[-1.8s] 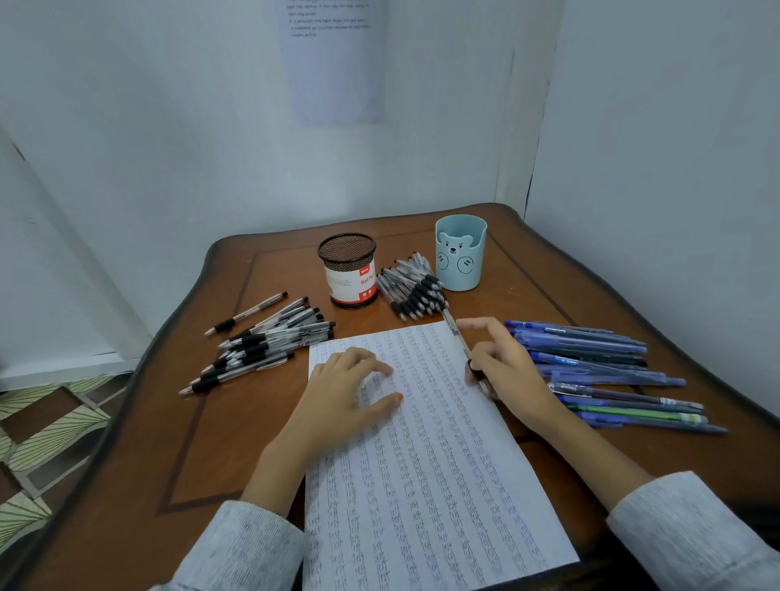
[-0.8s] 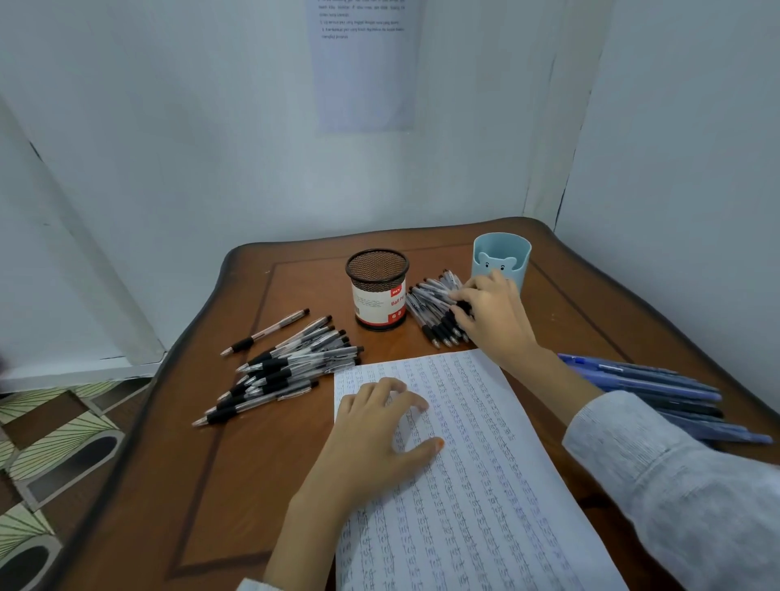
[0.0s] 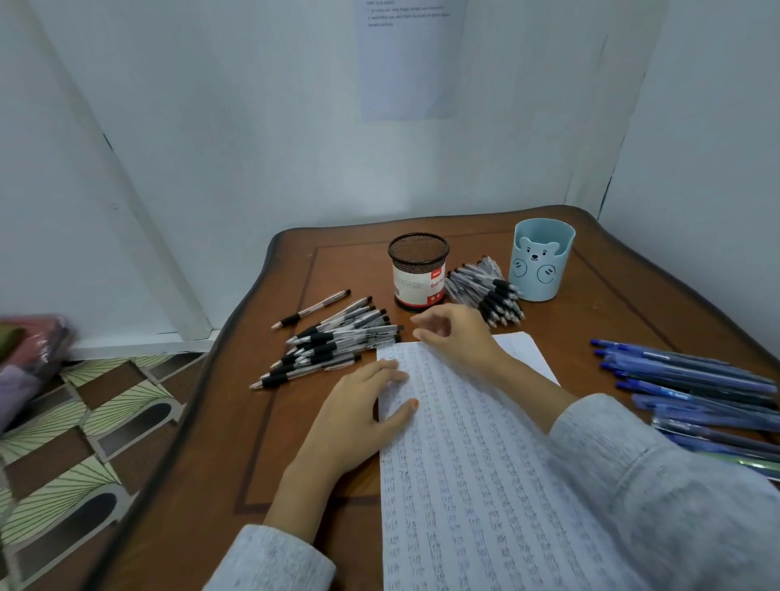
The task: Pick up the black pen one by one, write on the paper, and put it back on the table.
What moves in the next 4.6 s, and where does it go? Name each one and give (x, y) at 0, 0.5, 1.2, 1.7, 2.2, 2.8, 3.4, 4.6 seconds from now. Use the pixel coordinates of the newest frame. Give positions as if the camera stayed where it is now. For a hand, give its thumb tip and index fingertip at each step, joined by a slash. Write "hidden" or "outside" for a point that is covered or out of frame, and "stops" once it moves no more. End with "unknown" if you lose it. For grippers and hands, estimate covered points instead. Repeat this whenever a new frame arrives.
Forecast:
clear pen with black grip: hidden (375, 317) (554, 349) (615, 355) (634, 371) (606, 368) stops
left hand: (418, 400)/(415, 372) (416, 398)/(412, 369) (415, 390)/(412, 362) (480, 414)/(474, 398) (551, 460)/(548, 427) (555, 462)/(558, 433) stops
right hand: (415, 328)/(410, 316) (418, 309)/(410, 308) (555, 276)/(539, 277) (613, 316)/(567, 340) (577, 352)/(584, 385) (568, 368)/(587, 388) (559, 378)/(577, 393) (566, 375)/(583, 389)

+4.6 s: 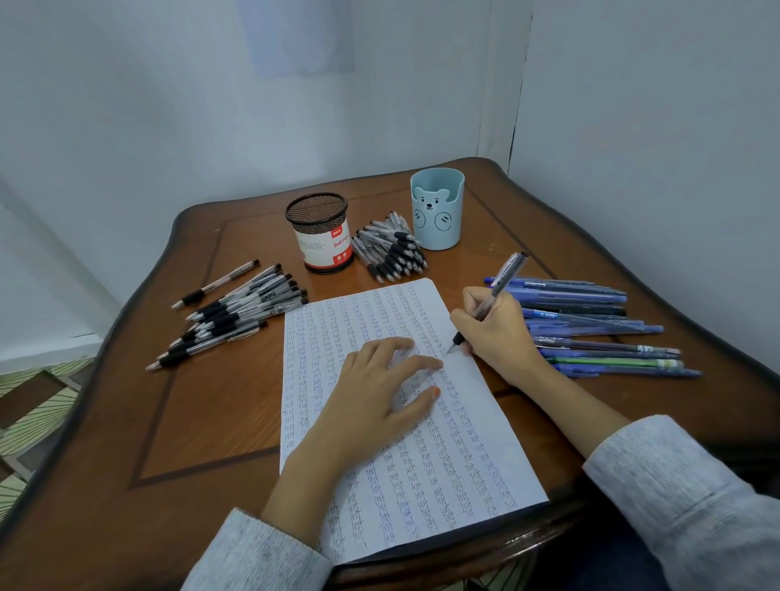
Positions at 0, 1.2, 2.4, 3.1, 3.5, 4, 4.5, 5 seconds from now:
clear pen with black grip: (486, 303) (438, 267) (387, 230) (387, 230) hidden hidden hidden hidden
clear pen with black grip: hidden hidden hidden (257, 317) (269, 304) (404, 278) (467, 294) (506, 298)
left hand: (437, 389)/(444, 363) (376, 357)/(373, 335) (366, 340)/(366, 321) (290, 356)/(292, 339) (293, 363)/(292, 341) (295, 363)/(293, 342) (355, 370)/(357, 346) (431, 382)/(431, 347)
right hand: (456, 311)/(467, 321) (438, 304)/(430, 275) (404, 253)/(392, 248) (293, 303)/(289, 292) (306, 282)/(302, 280) (399, 208)/(376, 211) (439, 246)/(409, 252) (451, 290)/(465, 316)

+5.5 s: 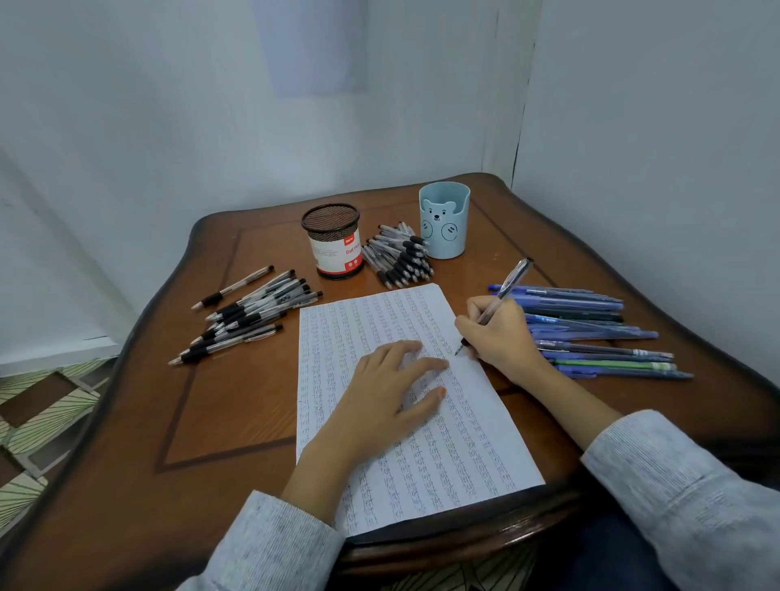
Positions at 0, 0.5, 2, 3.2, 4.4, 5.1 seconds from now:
clear pen with black grip: (494, 306) (489, 309) (501, 296) (436, 285) (413, 236) (413, 236)
clear pen with black grip: (277, 310) (277, 310) (277, 310) (277, 310) (277, 310) (299, 293)
left hand: (441, 387)/(450, 361) (442, 388)/(450, 363) (440, 388)/(449, 361) (371, 349)/(372, 332) (366, 351)/(365, 325) (366, 351)/(363, 324)
right hand: (463, 321)/(477, 333) (455, 321)/(472, 333) (463, 289)/(469, 309) (442, 305)/(434, 295) (341, 290)/(336, 282) (339, 273)/(337, 272)

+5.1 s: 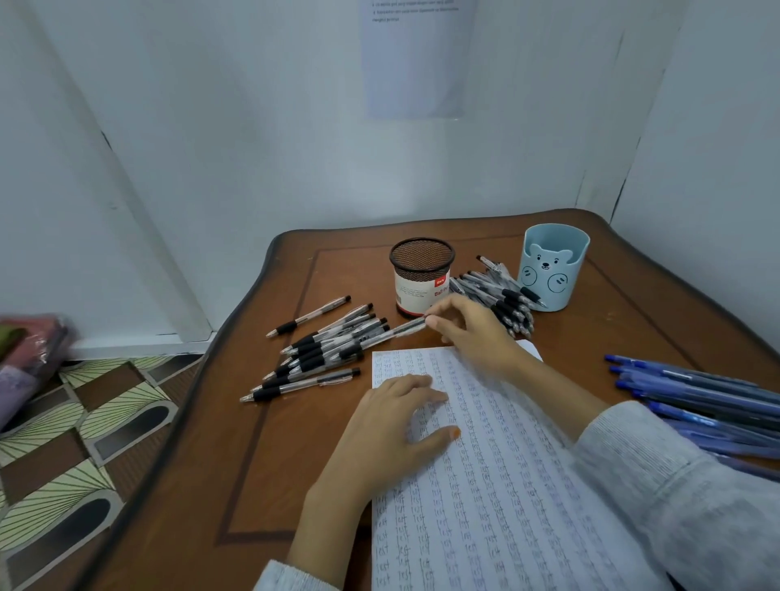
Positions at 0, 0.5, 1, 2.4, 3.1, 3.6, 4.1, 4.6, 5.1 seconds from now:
clear pen with black grip: (383, 338) (558, 334) (623, 384) (644, 404) (645, 403) (637, 407) (639, 405) (640, 405) (619, 404)
left hand: (461, 426)/(454, 386) (460, 425)/(454, 389) (457, 425)/(453, 390) (512, 461)/(505, 419) (541, 499)/(561, 455) (544, 502)/(564, 457) (545, 501)/(565, 457) (543, 501)/(563, 457) (539, 500)/(559, 454)
right hand: (428, 319)/(426, 318) (566, 262)/(552, 267) (592, 329)/(564, 313) (620, 355)/(578, 387) (573, 386)/(602, 426) (574, 406)/(597, 431) (574, 404)/(593, 427) (579, 405)/(599, 428) (584, 368)/(582, 386)

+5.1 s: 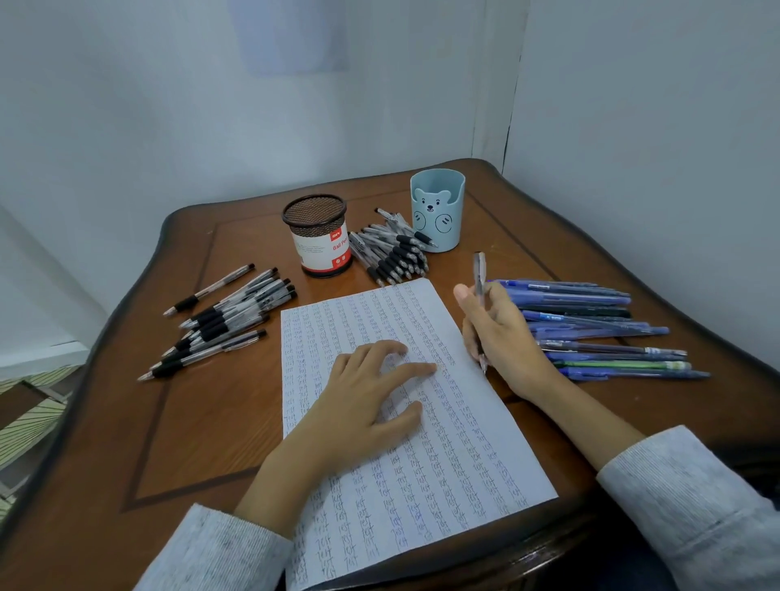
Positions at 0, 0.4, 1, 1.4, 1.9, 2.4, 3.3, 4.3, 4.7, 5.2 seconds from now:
clear pen with black grip: (480, 312) (464, 314) (436, 284) (406, 226) stops
clear pen with black grip: (202, 355) (202, 355) (202, 355) (202, 355) (202, 355) (202, 355) (244, 323) (491, 289) (507, 312) (507, 317)
left hand: (422, 402)/(441, 365) (388, 370)/(394, 338) (371, 353)/(364, 325) (369, 353)/(363, 321) (369, 354)/(363, 320) (306, 378)/(310, 343) (262, 407)/(266, 373) (422, 390)/(426, 356) (435, 400)/(447, 372) (436, 404)/(450, 371)
right hand: (455, 289)/(458, 305) (463, 289)/(444, 303) (438, 301)/(426, 279) (416, 224)/(421, 213) (420, 230)/(411, 221) (349, 303)/(331, 304) (290, 295)/(293, 295) (513, 261)/(470, 291) (465, 303)/(467, 315) (444, 303)/(474, 344)

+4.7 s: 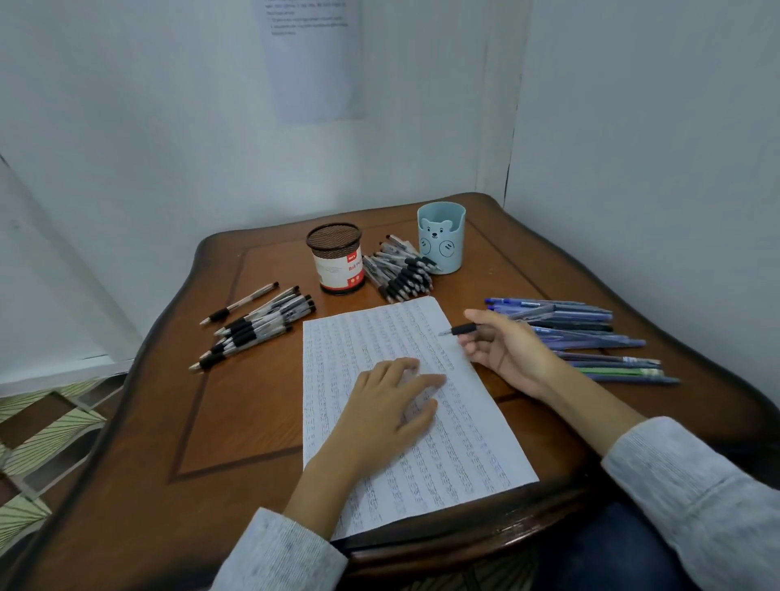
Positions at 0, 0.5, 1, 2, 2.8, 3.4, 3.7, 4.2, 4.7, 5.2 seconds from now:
clear pen with black grip: (497, 320) (497, 324) (493, 324) (493, 325) (477, 326) (466, 326) (439, 297) (403, 241) hidden hidden
left hand: (435, 397)/(446, 374) (436, 398)/(449, 374) (434, 398)/(453, 376) (435, 399)/(454, 376) (435, 399)/(450, 377) (398, 373)/(399, 349) (377, 369)/(378, 347) (378, 366)/(378, 344) (378, 365)/(376, 338) (374, 368)/(371, 338)
right hand: (462, 315)/(464, 325) (444, 313)/(470, 349) (460, 336)/(473, 349) (461, 335)/(475, 348) (465, 302)/(459, 320) (460, 333)/(449, 312) (444, 321)/(440, 304) (410, 243)/(416, 228) (382, 261)/(377, 256) (306, 300)/(299, 290)

